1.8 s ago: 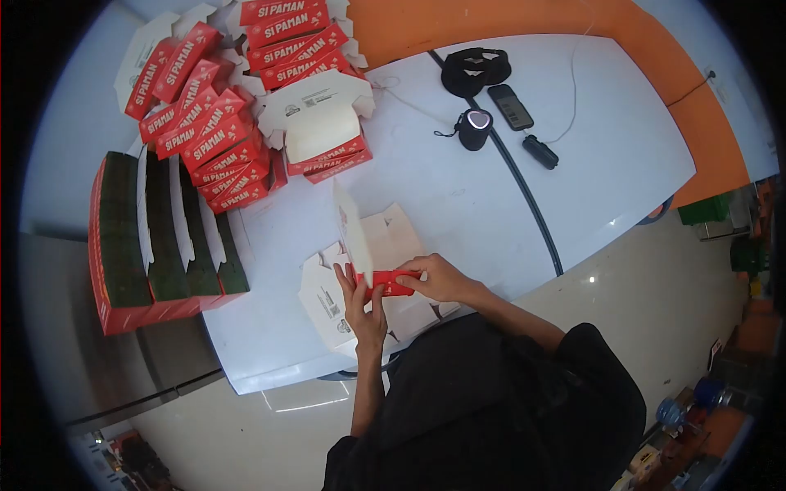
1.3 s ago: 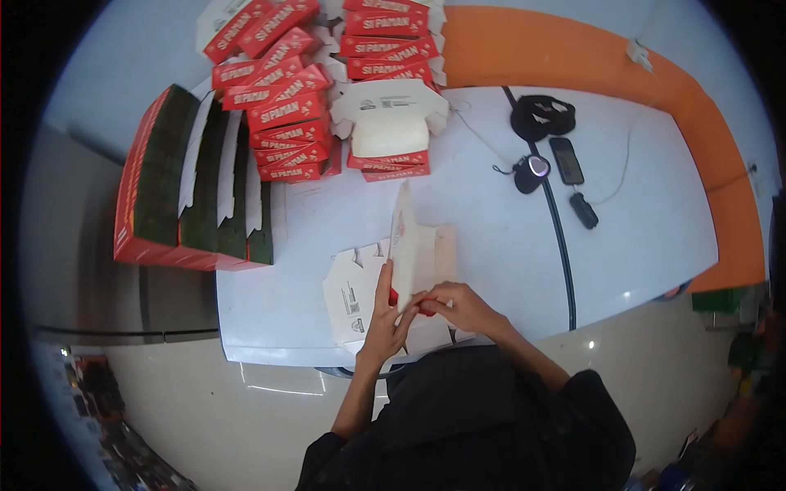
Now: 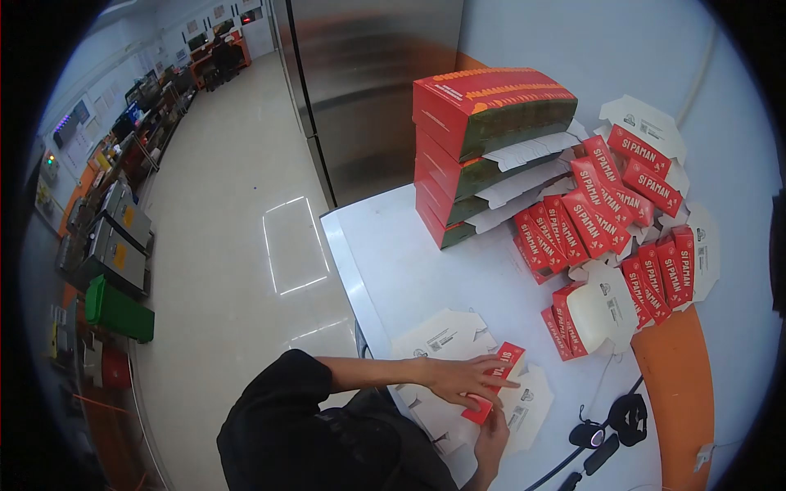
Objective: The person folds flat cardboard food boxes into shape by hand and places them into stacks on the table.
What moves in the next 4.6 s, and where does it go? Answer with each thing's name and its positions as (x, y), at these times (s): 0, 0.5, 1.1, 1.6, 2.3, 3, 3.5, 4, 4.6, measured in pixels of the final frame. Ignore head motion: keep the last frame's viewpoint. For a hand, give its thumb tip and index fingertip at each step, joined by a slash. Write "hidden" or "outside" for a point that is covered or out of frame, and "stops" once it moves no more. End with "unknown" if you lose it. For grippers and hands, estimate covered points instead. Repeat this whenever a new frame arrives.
red and white cardboard food box: (506, 390) (514, 396) (501, 391) (506, 391) (595, 324) (603, 319) stops
red and white cardboard food box: (442, 350) (442, 350) (442, 350) (442, 350) (442, 350) (461, 370) (470, 367) (466, 372) (465, 370)
left hand: (478, 410)/(502, 402) (482, 416)/(490, 411) (476, 409)/(473, 403) (482, 414)/(485, 412) (438, 430)/(478, 413) (448, 407)/(444, 404) (455, 403)/(455, 399) (469, 400)/(477, 394) (476, 404)/(489, 392)
right hand: (486, 415)/(487, 405) (488, 423)/(508, 406) (496, 414)/(505, 403) (494, 416)/(495, 411) (590, 364)/(642, 361) (450, 469)/(484, 428) (497, 444)/(515, 425) (492, 421)/(505, 417) (485, 418)/(490, 413)

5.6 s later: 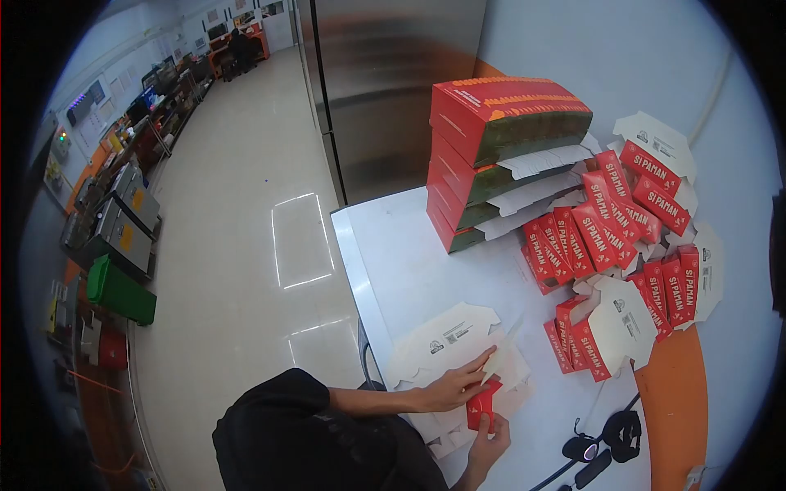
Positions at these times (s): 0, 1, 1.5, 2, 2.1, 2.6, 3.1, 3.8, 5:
red and white cardboard food box: (491, 381) (532, 404) (497, 393) (498, 398) (495, 393) (489, 398) (497, 381) (614, 327) (614, 327)
red and white cardboard food box: (442, 356) (442, 356) (442, 356) (442, 356) (442, 356) (442, 356) (442, 356) (442, 356) (474, 395)
left hand: (483, 391)/(490, 382) (465, 404)/(459, 406) (462, 410)/(477, 405) (473, 415)/(479, 410) (470, 401)/(473, 396) (487, 403)/(483, 401) (492, 407)/(496, 404) (424, 420)/(454, 410) (472, 401)/(467, 406)
right hand: (485, 415)/(488, 415) (453, 417)/(483, 391) (467, 421)/(465, 416) (483, 420)/(497, 405) (497, 422)/(517, 410) (509, 418)/(521, 408) (474, 422)/(517, 401) (603, 383)/(637, 382) (482, 442)/(499, 435)

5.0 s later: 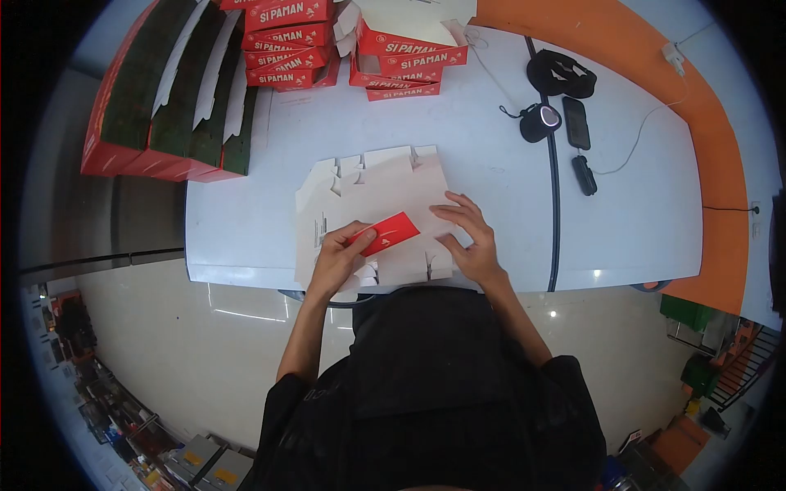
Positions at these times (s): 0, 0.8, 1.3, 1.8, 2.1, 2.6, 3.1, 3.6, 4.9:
red and white cardboard food box: (383, 215) (359, 221) (362, 189) (376, 178) (395, 193) (404, 190) (426, 195) (381, 190) (395, 211)
left hand: (372, 232)/(380, 237) (393, 314)/(396, 306) (346, 221)/(336, 195) (378, 239)/(379, 215) (407, 289)/(373, 235) (371, 225)/(329, 202) (380, 238)/(378, 241) (351, 246)/(341, 211) (375, 238)/(373, 233)
right hand: (434, 240)/(433, 218) (415, 222)/(413, 217) (396, 224)/(389, 207) (397, 225)/(392, 212) (407, 225)/(402, 199) (411, 215)/(408, 187) (390, 276)/(366, 219) (405, 230)/(400, 229) (408, 216)/(406, 199)

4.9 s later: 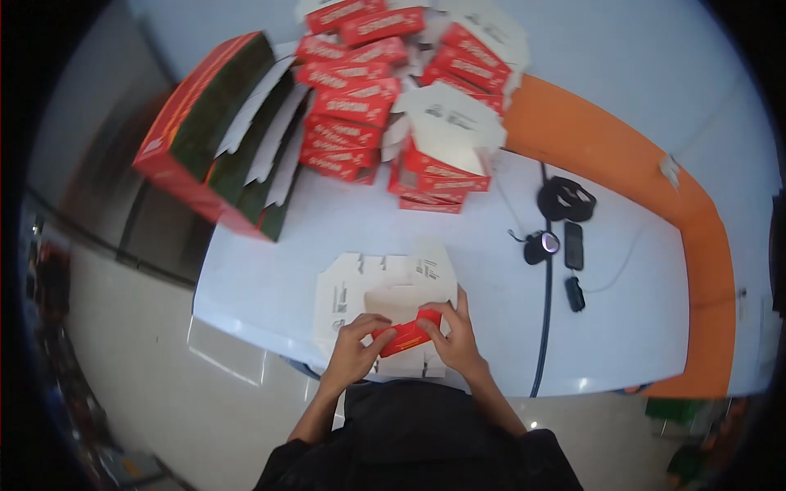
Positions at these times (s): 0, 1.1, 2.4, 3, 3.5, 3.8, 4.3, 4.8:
red and white cardboard food box: (408, 313) (475, 127) (454, 142) stops
red and white cardboard food box: (350, 295) (350, 295) (388, 319) (374, 315) (375, 313) (377, 307) (398, 301) (395, 299)
left hand: (393, 333)/(391, 329) (384, 384)/(390, 337) (381, 334)/(381, 333) (367, 334)/(368, 329) (335, 329)/(342, 312) (343, 320)/(348, 305) (340, 378)/(345, 356) (346, 332)/(348, 316)
right hand: (422, 321)/(423, 306) (505, 165)/(534, 126) (439, 344)/(444, 331) (403, 343)/(395, 332) (372, 353)/(375, 343) (366, 350)/(370, 339) (355, 346)/(364, 333) (364, 355)/(360, 328)

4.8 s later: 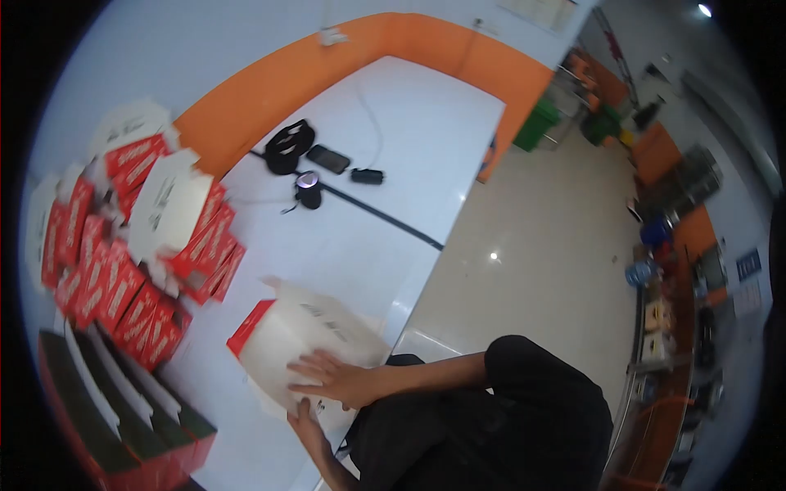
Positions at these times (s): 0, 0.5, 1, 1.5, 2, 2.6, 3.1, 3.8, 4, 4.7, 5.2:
red and white cardboard food box: (295, 344) (315, 352) (313, 362) (311, 360) (305, 366) (160, 212) (159, 222) stops
red and white cardboard food box: (324, 332) (324, 332) (324, 332) (324, 332) (324, 332) (324, 332) (324, 332) (308, 338) (307, 337) (307, 348) (298, 337)
left hand: (305, 399)/(293, 391) (330, 400)/(324, 392) (312, 395)/(308, 392) (312, 395)/(308, 384) (322, 395)/(320, 392) (346, 402)/(311, 381) (367, 385)/(343, 367) (346, 374)/(345, 379) (325, 377)/(327, 377) (322, 361)/(321, 361) (324, 391)/(305, 394)
right hand: (327, 390)/(295, 384) (341, 388)/(333, 386) (342, 387)/(323, 379) (338, 387)/(330, 381) (336, 391)/(310, 375) (198, 240)/(179, 166) (297, 316)/(273, 281) (380, 339)/(355, 330) (360, 333)/(350, 327) (330, 345)/(319, 343) (329, 332)/(322, 329)

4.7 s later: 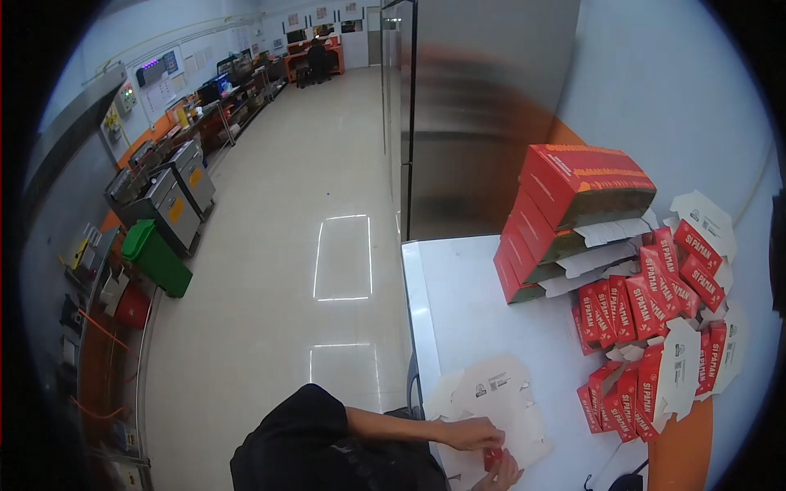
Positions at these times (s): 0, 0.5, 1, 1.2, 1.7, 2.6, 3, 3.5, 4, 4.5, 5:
red and white cardboard food box: (489, 420) (502, 422) (515, 435) (528, 434) (537, 463) (517, 449) (524, 447) (516, 456) (504, 429) (495, 436) (504, 424)
left hand: (497, 448)/(495, 446) (479, 430)/(490, 416) (500, 451)/(520, 439) (506, 463)/(533, 448) (495, 473)/(526, 436) (490, 456)/(508, 453) (510, 453)/(513, 451) (506, 463)/(501, 457) (512, 423)/(512, 424) (519, 441)/(508, 442) (529, 454)/(529, 450)
right hand: (499, 461)/(504, 453) (506, 467)/(509, 462) (505, 462)/(507, 457) (507, 464)/(510, 459) (540, 470)/(570, 462) (501, 458)/(500, 452) (504, 463)/(507, 455) (518, 474)/(542, 449) (578, 482)/(587, 479) (544, 449)/(555, 442) (511, 463)/(547, 445)

